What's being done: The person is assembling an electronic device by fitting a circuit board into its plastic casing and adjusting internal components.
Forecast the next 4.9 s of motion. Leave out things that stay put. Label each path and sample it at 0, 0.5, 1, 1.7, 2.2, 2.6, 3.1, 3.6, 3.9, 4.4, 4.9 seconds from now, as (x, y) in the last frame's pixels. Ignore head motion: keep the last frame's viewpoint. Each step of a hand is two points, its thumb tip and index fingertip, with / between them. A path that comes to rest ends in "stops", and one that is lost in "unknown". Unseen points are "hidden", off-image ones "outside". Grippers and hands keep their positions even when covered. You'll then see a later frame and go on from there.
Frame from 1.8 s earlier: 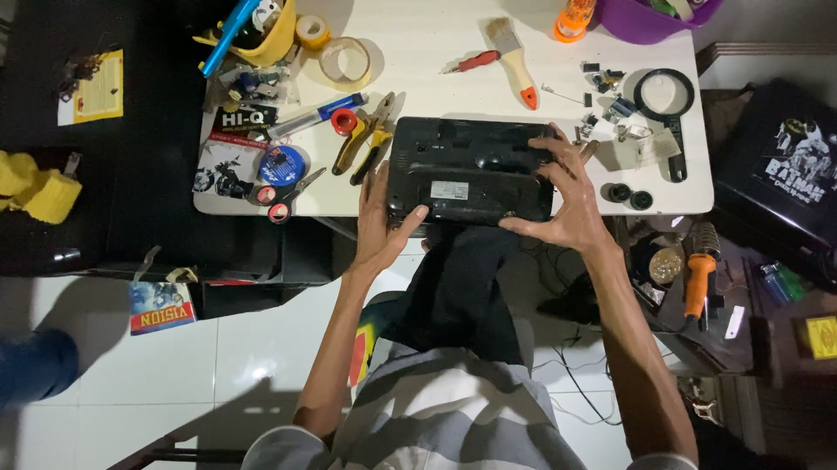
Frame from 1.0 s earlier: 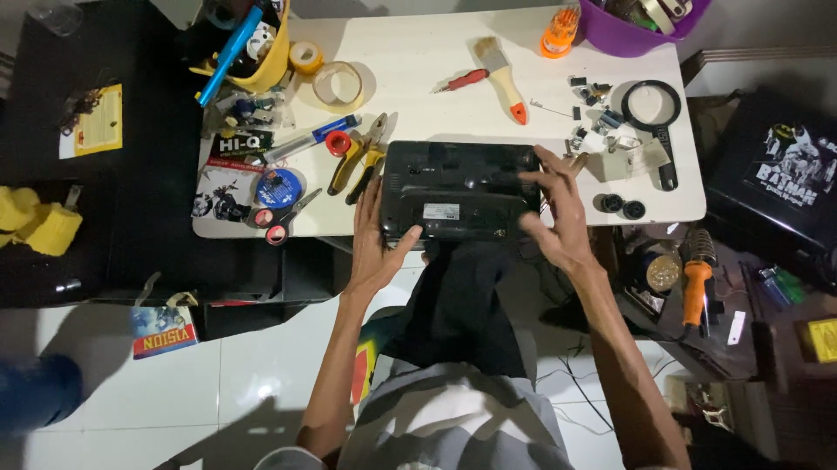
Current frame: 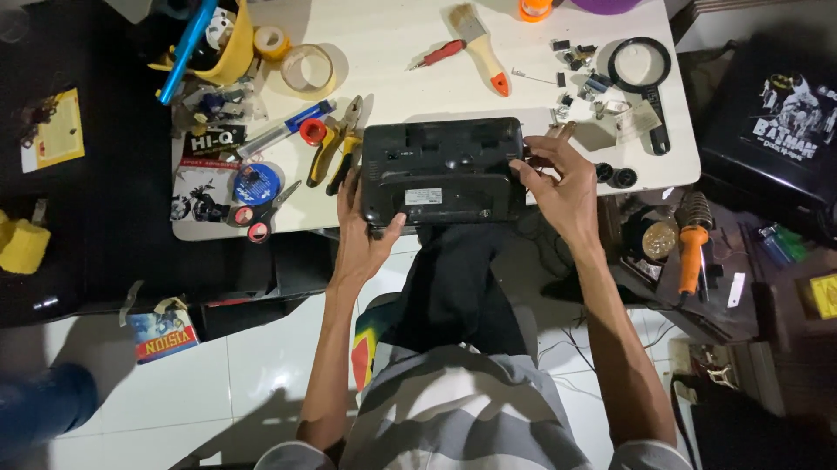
black plastic radio with carry handle: (442, 174) (443, 173) (442, 173) (439, 171) (440, 170) (441, 178) (440, 176) (443, 176) (445, 195) (449, 236) (443, 252)
left hand: (405, 216)/(370, 168) (406, 217)/(369, 170) (407, 217)/(364, 169) (399, 211)/(354, 170) (410, 218)/(373, 169) (396, 231)/(365, 172) (363, 175)/(360, 168) (386, 138)/(360, 136) (388, 175)/(359, 156) (399, 267)/(363, 213) (387, 290)/(357, 231)
right hand: (515, 162)/(528, 138) (516, 164)/(527, 136) (515, 167)/(528, 145) (536, 167)/(530, 152) (492, 210)/(499, 182) (497, 237)/(491, 232) (534, 212)/(517, 210) (510, 175)/(521, 166) (516, 189)/(544, 160) (522, 247)/(541, 200) (506, 277)/(526, 220)

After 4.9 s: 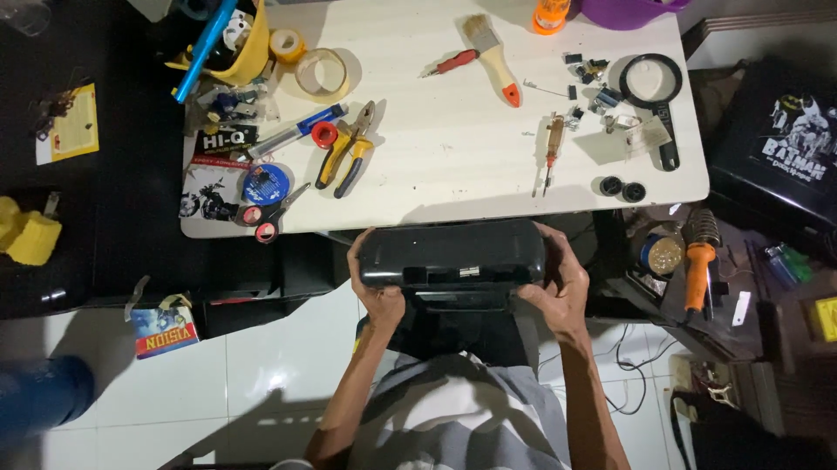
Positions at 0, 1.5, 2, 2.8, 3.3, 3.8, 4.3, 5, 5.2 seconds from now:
black plastic radio with carry handle: (452, 258) (479, 267) (541, 263) (510, 229) (488, 195) (480, 160) (481, 153) (471, 147) (470, 148)
left hand: (395, 294)/(366, 234) (392, 263)/(390, 214) (527, 314)/(480, 201) (450, 220)/(428, 180) (408, 181)/(418, 170) (386, 188)/(412, 161) (432, 170)/(435, 147) (398, 181)/(414, 160) (388, 178)/(412, 153)
right hand: (515, 286)/(536, 230) (558, 238)/(570, 232) (598, 247)/(579, 228) (593, 225)/(574, 216) (569, 185)/(552, 186) (551, 185)/(535, 190) (514, 187)/(546, 172) (517, 176)/(550, 163) (514, 166)/(563, 148)

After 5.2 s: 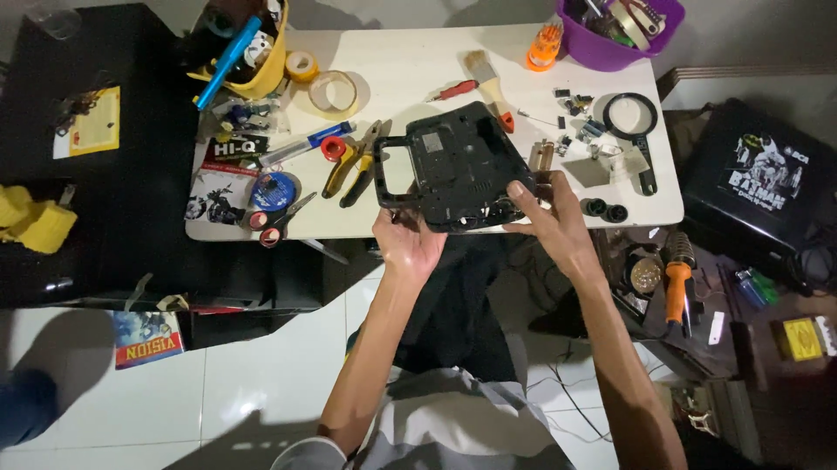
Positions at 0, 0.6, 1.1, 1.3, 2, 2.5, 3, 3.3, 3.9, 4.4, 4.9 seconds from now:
black plastic radio with carry handle: (471, 167) (466, 163) (464, 159) (464, 159) (461, 159) (460, 159) (457, 152) (458, 152) (466, 149) stops
left hand: (392, 193)/(416, 171) (408, 193)/(408, 157) (422, 174)/(409, 147) (428, 179)/(408, 146) (425, 185)/(406, 145) (450, 214)/(408, 143) (451, 208)/(403, 169) (455, 213)/(418, 138) (467, 194)/(459, 148) (456, 198)/(465, 145) (463, 189)/(480, 125)
right hand: (513, 181)/(554, 171) (501, 189)/(513, 145) (485, 219)/(499, 146) (487, 224)/(499, 156) (482, 225)/(504, 159) (481, 224)/(483, 157) (478, 202)/(473, 147) (475, 201)/(475, 142) (478, 200)/(480, 140) (479, 199)/(484, 128) (478, 188)/(521, 114)

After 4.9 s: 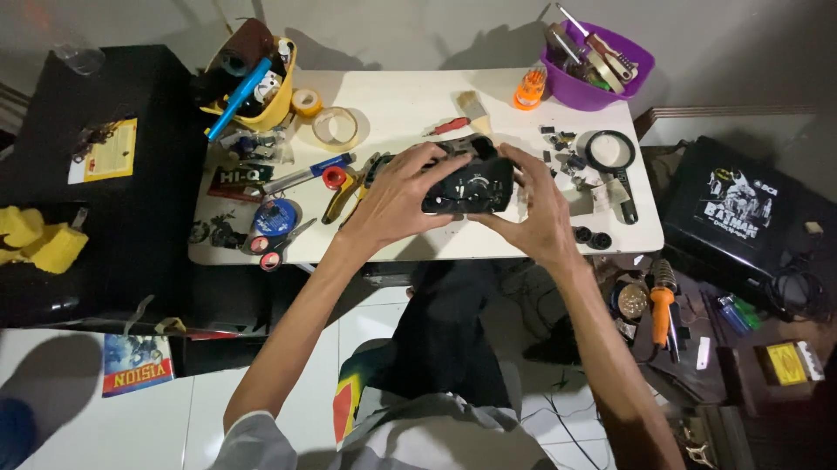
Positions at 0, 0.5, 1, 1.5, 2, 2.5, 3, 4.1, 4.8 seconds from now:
black plastic radio with carry handle: (460, 178) (464, 174) (467, 172) (460, 177) (460, 176) (456, 175) (455, 182) (455, 192) (449, 191)
left hand: (454, 216)/(470, 158) (460, 195)/(473, 162) (458, 183)/(472, 158) (450, 188)/(470, 167) (451, 194)/(469, 168) (456, 217)/(476, 160) (448, 235)/(473, 188) (435, 218)/(403, 200) (435, 197)/(411, 207)
right hand: (468, 215)/(507, 149) (479, 215)/(521, 198) (481, 213)/(519, 195) (472, 221)/(516, 154) (475, 224)/(493, 160) (466, 221)/(497, 159) (465, 237)/(490, 191) (481, 206)/(497, 201) (485, 201)/(491, 202)

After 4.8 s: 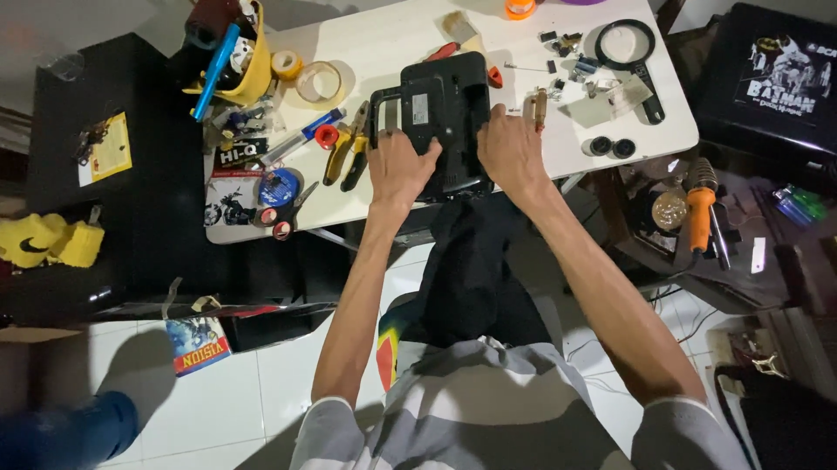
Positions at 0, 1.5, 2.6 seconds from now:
left hand: (432, 134)/(409, 150) (375, 145)/(371, 130) (422, 124)/(403, 113)
right hand: (487, 129)/(495, 129) (464, 138)/(487, 123) (481, 148)/(495, 131)

